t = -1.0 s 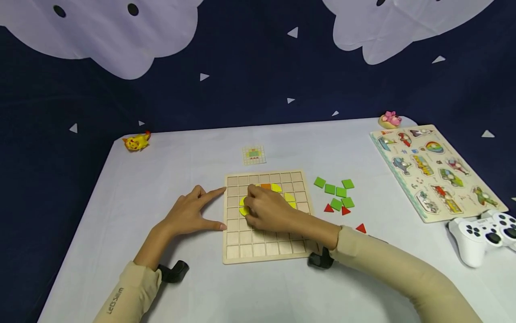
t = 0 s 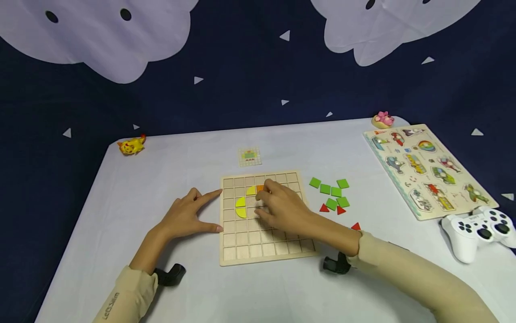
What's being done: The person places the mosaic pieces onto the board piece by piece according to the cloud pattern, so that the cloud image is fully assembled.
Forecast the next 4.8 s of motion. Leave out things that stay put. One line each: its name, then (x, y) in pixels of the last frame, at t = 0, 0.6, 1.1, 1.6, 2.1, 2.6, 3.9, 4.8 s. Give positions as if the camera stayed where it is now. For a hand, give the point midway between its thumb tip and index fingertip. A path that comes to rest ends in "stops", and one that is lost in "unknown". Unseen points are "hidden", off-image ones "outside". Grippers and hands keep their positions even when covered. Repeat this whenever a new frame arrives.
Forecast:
green square tile: (314, 182) (314, 182) (314, 180) (281, 193) (254, 200) stops
green square tile: (325, 188) (325, 188) (325, 188) (325, 188) (325, 188) (325, 188) (325, 188) (279, 194)
right hand: (258, 205) (317, 185) (318, 184) (285, 194) (258, 202) (253, 203) (330, 191) (285, 197)

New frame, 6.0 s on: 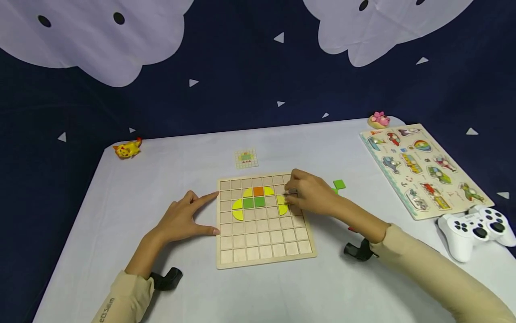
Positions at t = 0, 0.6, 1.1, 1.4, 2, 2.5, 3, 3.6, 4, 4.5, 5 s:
green square tile: hidden (332, 192) (332, 192) (326, 190) (285, 196) (271, 201) stops
green square tile: (339, 184) (339, 184) (339, 184) (339, 184) (339, 184) (339, 184) (339, 184) (339, 183) (338, 185) (321, 186) (287, 196)
right hand: (286, 197) (335, 193) (336, 194) (330, 194) (288, 198) (274, 202) (279, 197) (337, 185) (343, 187) (327, 189) (292, 199)

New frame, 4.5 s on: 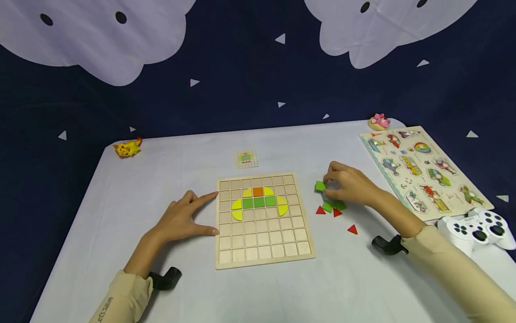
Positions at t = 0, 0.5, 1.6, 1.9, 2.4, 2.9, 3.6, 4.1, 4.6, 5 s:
green square tile: (320, 187) (286, 197) (248, 214) stops
green square tile: (328, 206) (328, 206) (328, 206) (328, 206) (328, 206) (328, 205) (325, 202) (291, 206) (264, 212) (259, 213)
right hand: (326, 190) (291, 199) (254, 216) (252, 216) (296, 203) (327, 205) (328, 205) (294, 208) (267, 214) (261, 216)

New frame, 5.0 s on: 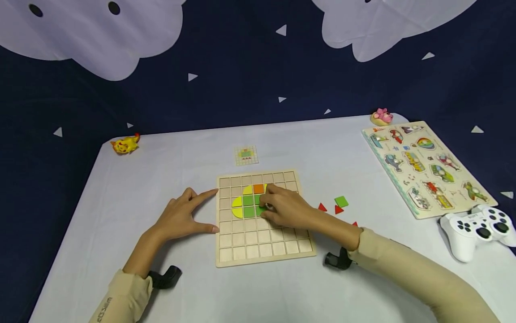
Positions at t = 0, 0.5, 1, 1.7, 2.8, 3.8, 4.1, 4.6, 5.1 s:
green square tile: (341, 201) (341, 201) (343, 201) (342, 200) (274, 210) stops
red triangle tile: (355, 224) (355, 224) (355, 224) (355, 224) hidden hidden hidden (354, 224) (330, 221)
right hand: (262, 213) (281, 208) (335, 204) (345, 204) (278, 212) (319, 209) (347, 221) (356, 226) (333, 224)

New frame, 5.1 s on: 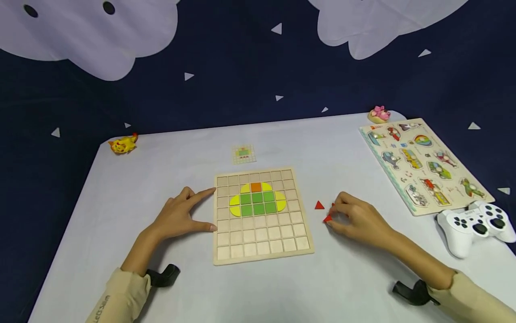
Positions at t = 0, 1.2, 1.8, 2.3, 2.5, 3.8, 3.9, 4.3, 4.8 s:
red triangle tile: (327, 219) (247, 224) stops
red triangle tile: (319, 205) (319, 205) (319, 205) (318, 206) (318, 206) (272, 216) (265, 220) (259, 224) (260, 223)
right hand: (331, 222) (248, 225) (255, 219) (301, 208) (318, 207) (273, 218) (267, 220) (261, 224) (271, 219)

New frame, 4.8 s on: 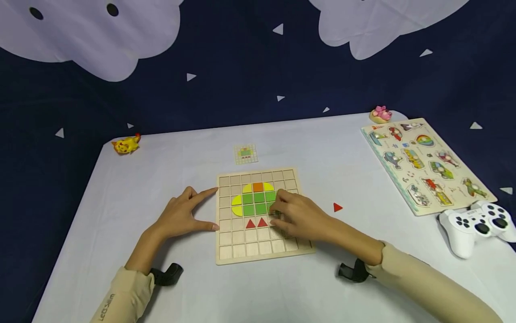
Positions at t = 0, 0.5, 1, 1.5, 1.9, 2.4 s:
red triangle tile: (337, 207) (337, 207) (337, 208) (322, 208) (286, 218) (273, 222)
right hand: (273, 219) (328, 208) (338, 209) (324, 210) (289, 220) (274, 222)

